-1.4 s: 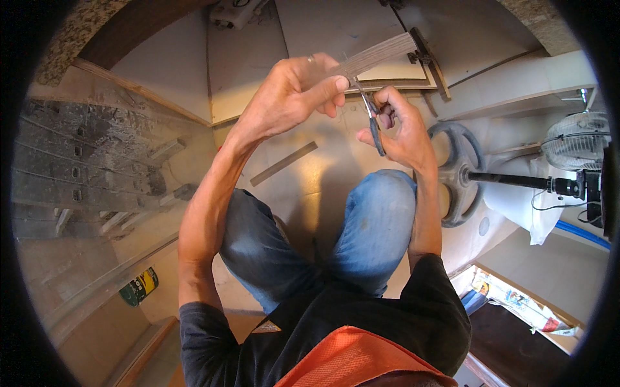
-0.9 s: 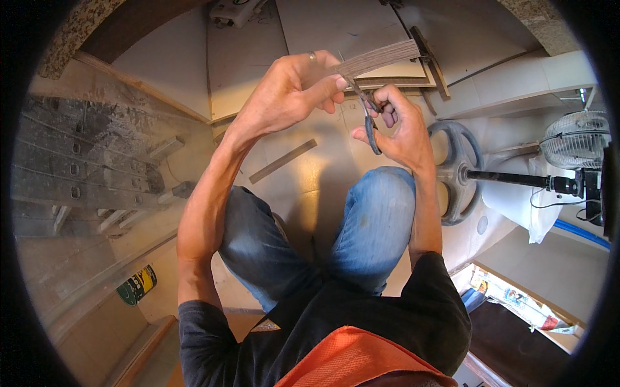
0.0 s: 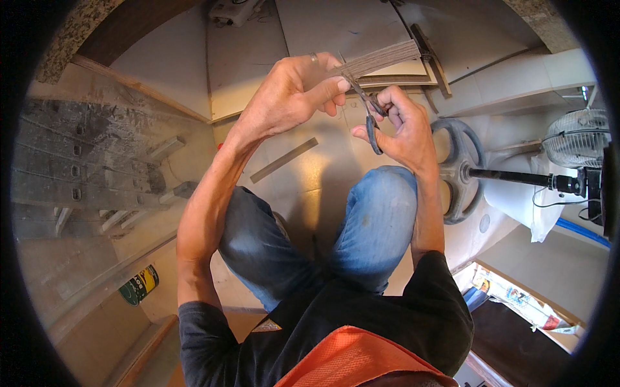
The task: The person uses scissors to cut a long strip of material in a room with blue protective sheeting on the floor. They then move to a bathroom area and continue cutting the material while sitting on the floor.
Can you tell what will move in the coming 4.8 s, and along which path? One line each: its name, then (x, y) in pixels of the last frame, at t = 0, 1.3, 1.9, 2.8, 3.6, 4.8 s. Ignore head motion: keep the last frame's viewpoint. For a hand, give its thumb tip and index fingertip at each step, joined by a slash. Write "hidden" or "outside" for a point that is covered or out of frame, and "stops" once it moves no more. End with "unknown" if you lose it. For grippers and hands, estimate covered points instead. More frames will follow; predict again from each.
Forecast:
grey-handled scissors: (367, 106) (424, 72) (398, 79) (355, 99) (358, 104) (412, 73)
long wood-grain edge banding strip: (360, 65) (342, 76) (362, 58) (332, 37) (332, 36) (352, 63)
left hand: (345, 85)/(341, 90) (333, 70)/(345, 64) (338, 68)/(332, 60) (332, 71)/(327, 67) (337, 77)/(332, 72) (351, 87)/(346, 86)
right hand: (352, 131)/(380, 113) (414, 95)/(391, 75) (354, 100)/(385, 70) (329, 120)/(358, 95) (331, 123)/(370, 116) (369, 83)/(390, 58)

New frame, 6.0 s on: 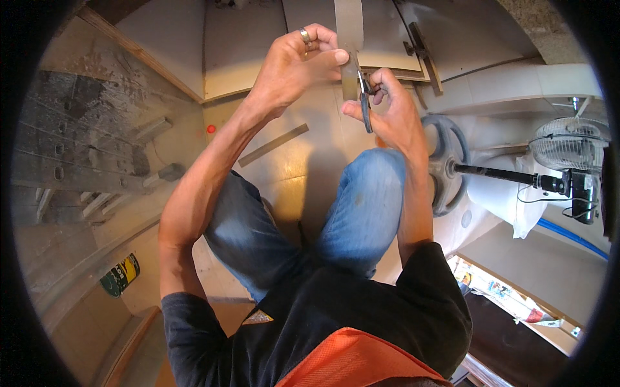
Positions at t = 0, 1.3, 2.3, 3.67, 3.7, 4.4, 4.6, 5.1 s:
grey-handled scissors: (363, 93) (371, 92) (421, 66) (363, 99) (362, 98) (394, 69) (412, 64) (404, 87)
long wood-grain edge banding strip: (350, 35) (350, 33) (366, 57) (348, 43) (348, 44) (342, 40) (355, 52) (366, 56)
left hand: (345, 55)/(341, 52) (352, 61)/(346, 57) (363, 71)/(359, 67) (345, 60)/(339, 58) (344, 59)/(339, 58) (340, 47)/(342, 47) (352, 59)/(350, 60) (360, 66)/(356, 67)
right hand: (342, 110)/(370, 96) (342, 105)/(382, 107) (378, 70)/(399, 51) (346, 108)/(359, 89) (347, 106)/(361, 88) (360, 81)/(374, 66) (364, 68)/(385, 51) (368, 73)/(395, 67)

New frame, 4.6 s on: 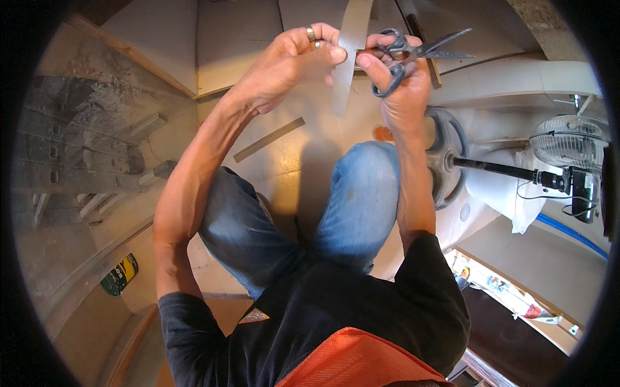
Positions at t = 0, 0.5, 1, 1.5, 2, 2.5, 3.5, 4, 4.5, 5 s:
grey-handled scissors: (411, 56) (403, 80) (406, 87) (368, 91) (357, 87) (359, 89) (424, 60) (409, 78) (423, 65) (432, 79)
long wood-grain edge banding strip: (351, 44) (363, 48) (365, 57) (342, 34) (351, 30) (354, 36) (356, 52) (363, 60) (369, 63) (366, 69)
left hand: (347, 51)/(345, 51) (356, 58)/(352, 59) (363, 64)/(359, 64) (341, 45)/(334, 46) (345, 57)/(338, 54) (350, 64)/(348, 59) (355, 61)/(347, 59) (363, 67)/(358, 67) (366, 68)/(361, 68) (371, 71)/(367, 68)
right hand: (361, 60)/(382, 43) (364, 65)/(393, 59) (366, 74)/(393, 63) (338, 105)/(350, 82) (325, 104)/(356, 80) (327, 107)/(367, 82) (379, 68)/(388, 48) (369, 74)/(385, 58) (376, 73)/(386, 58) (377, 73)/(399, 60)

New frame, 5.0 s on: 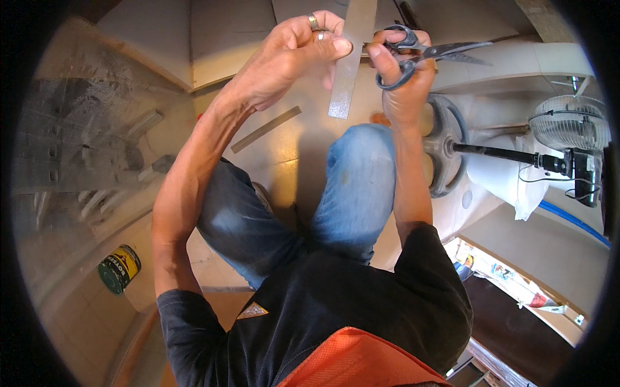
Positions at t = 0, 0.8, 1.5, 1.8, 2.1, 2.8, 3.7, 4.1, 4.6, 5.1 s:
grey-handled scissors: (420, 54) (425, 65) (398, 34) (387, 29) (381, 34) (375, 43) (408, 25) (410, 30) (396, 34) (188, 33)
long wood-grain edge banding strip: (353, 46) (371, 25) (307, 81) (314, 92) (310, 98) (288, 113) (306, 80) (304, 85) (266, 44) (148, 66)
left hand: (355, 45)/(353, 44) (358, 36)/(348, 47) (335, 23)/(327, 34) (348, 35)/(341, 41) (350, 41)/(340, 41) (348, 46)/(335, 46) (335, 40)/(328, 46) (336, 40)/(329, 46) outside/(279, 5) (110, 45)/(116, 36)
right hand: (364, 51)/(386, 37) (375, 39)/(416, 36) (380, 47)/(411, 29) (377, 41)/(407, 27) (376, 46)/(400, 31) (383, 59)/(394, 43) (371, 33)/(382, 19) (373, 36)/(383, 23) (354, 47)/(368, 31) (172, 54)/(180, 23)

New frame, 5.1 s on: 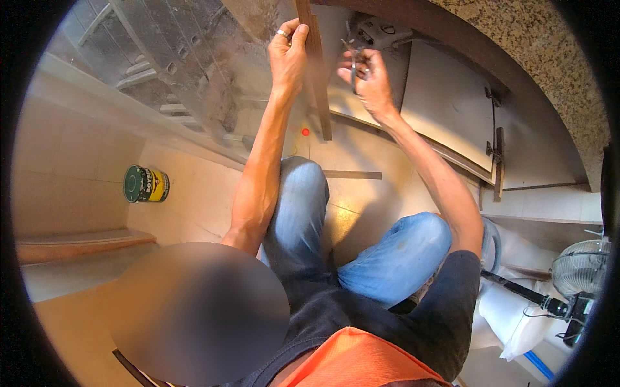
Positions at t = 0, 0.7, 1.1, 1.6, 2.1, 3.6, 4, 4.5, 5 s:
grey-handled scissors: (355, 66) (325, 40) (316, 39) (329, 38) (334, 39) (311, 17) (314, 27) (320, 22) (326, 19)
long wood-grain edge banding strip: (316, 66) (316, 98) (308, 97) (310, 85) (315, 77) outside stops
left hand: (302, 26)/(308, 24) (303, 7)/outside outside outside outside outside outside outside outside
right hand: (337, 72)/(353, 54) (311, 53)/(325, 42) (303, 51)/(318, 42) (313, 45)/(328, 38) (319, 42)/(327, 38) (317, 35)/outside (336, 36)/(314, 1) (345, 23)/outside (355, 17)/outside

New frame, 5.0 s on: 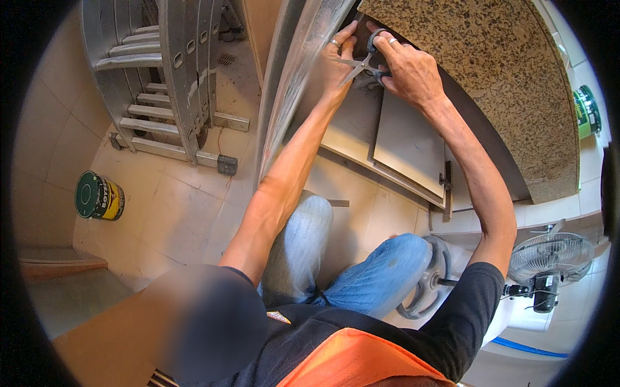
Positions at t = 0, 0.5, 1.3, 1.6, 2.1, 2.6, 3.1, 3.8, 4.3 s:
grey-handled scissors: (365, 65) (366, 63) (358, 89) (351, 103) (362, 123) (352, 166) (350, 167) (396, 127) (428, 125)
long wood-grain edge banding strip: (356, 19) (352, 27) (348, 25) (342, 44) (332, 77) (323, 109) (334, 102) (377, 132) (407, 145)
left hand: (353, 39)/(354, 24) (342, 55)/(342, 41) (345, 51)/(343, 34) (340, 53)/(341, 40) (339, 51)/(341, 37) (333, 49)/(333, 34) (339, 53)/(341, 38) (372, 122)/(383, 119) (410, 138)/(414, 136)
right hand: (386, 70)/(379, 44) (387, 68)/(381, 42) (377, 92)/(373, 68) (364, 114)/(364, 84) (354, 137)/(365, 128) (351, 177)/(360, 173) (345, 174)/(355, 172) (389, 137)/(380, 134) (415, 133)/(422, 122)

